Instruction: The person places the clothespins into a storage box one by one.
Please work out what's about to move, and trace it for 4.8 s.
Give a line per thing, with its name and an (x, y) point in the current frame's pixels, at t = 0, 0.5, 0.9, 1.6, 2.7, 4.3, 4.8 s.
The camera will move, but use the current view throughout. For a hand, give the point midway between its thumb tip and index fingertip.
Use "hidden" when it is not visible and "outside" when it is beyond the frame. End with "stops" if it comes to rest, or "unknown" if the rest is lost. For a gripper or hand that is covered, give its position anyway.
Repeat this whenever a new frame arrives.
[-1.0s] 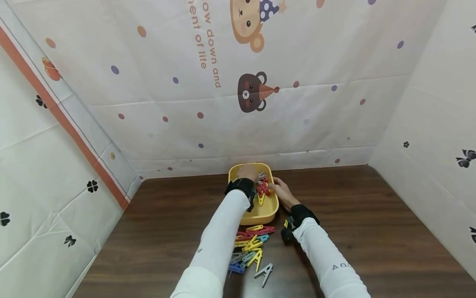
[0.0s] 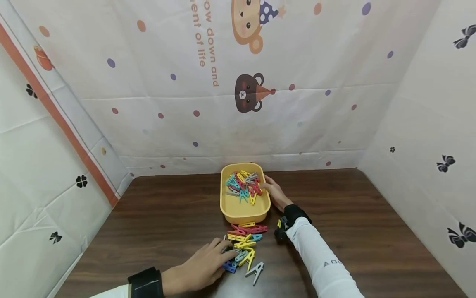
blue clothespin: (230, 267) (224, 261) (224, 259) (220, 228) (248, 181) stops
yellow clothespin: (195, 264) (195, 264) (195, 264) (195, 264) hidden (212, 181) (243, 176)
left hand: (234, 265) (227, 263) (224, 260) (227, 231) (243, 173) (216, 179) (245, 161)

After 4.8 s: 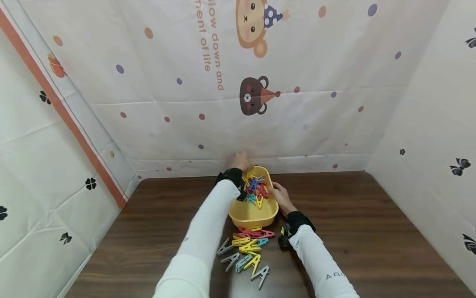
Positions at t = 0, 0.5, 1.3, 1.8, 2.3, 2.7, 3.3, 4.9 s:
gray clothespin: (224, 248) (224, 248) (237, 196) (244, 167) hidden hidden hidden hidden
left hand: (251, 163) (254, 163) (225, 248) (245, 174) (261, 170) unknown

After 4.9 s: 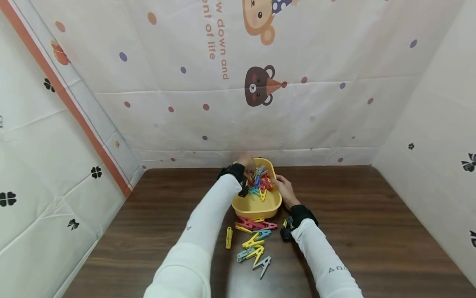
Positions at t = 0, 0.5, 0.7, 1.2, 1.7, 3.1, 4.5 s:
red clothespin: (245, 223) (245, 223) (245, 223) (245, 223) (245, 223) (245, 223) (246, 233)

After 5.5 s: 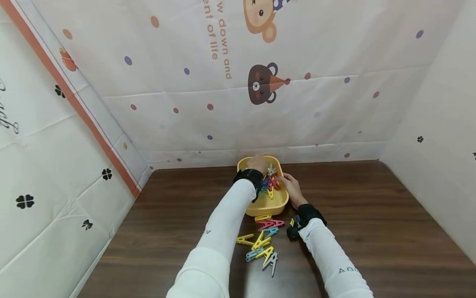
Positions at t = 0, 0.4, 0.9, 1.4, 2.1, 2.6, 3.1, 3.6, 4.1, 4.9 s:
yellow clothespin: (245, 240) (245, 240) (245, 240) (245, 244) (262, 143) hidden hidden hidden hidden hidden
light blue clothespin: (254, 254) (254, 254) (254, 254) (254, 254) (254, 254) (254, 254) (254, 254) (254, 254) (251, 254) (255, 165)

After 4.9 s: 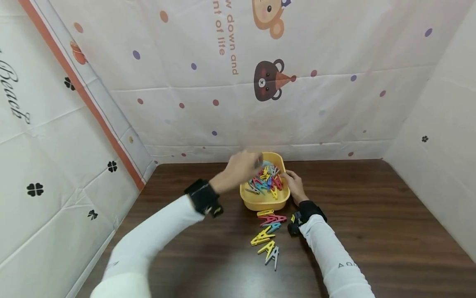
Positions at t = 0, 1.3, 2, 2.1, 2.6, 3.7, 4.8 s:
yellow clothespin: (262, 235) (262, 235) (258, 236) (257, 235) (273, 196) hidden hidden
yellow clothespin: (265, 239) (265, 239) (265, 239) (265, 239) (265, 239) (265, 239) (253, 221)
left hand: (265, 169) (266, 229) (260, 243) (260, 242) (271, 205) (264, 165) (256, 226)

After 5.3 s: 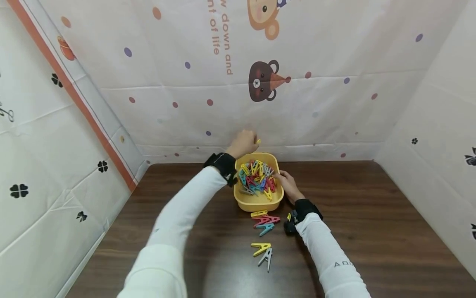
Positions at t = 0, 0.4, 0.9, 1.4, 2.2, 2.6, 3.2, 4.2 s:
yellow clothespin: (261, 248) (261, 248) (261, 248) (261, 207) (260, 150) hidden hidden hidden
left hand: (258, 147) (259, 161) (276, 176) (270, 250) (261, 156) (253, 156) (265, 163) (261, 231)

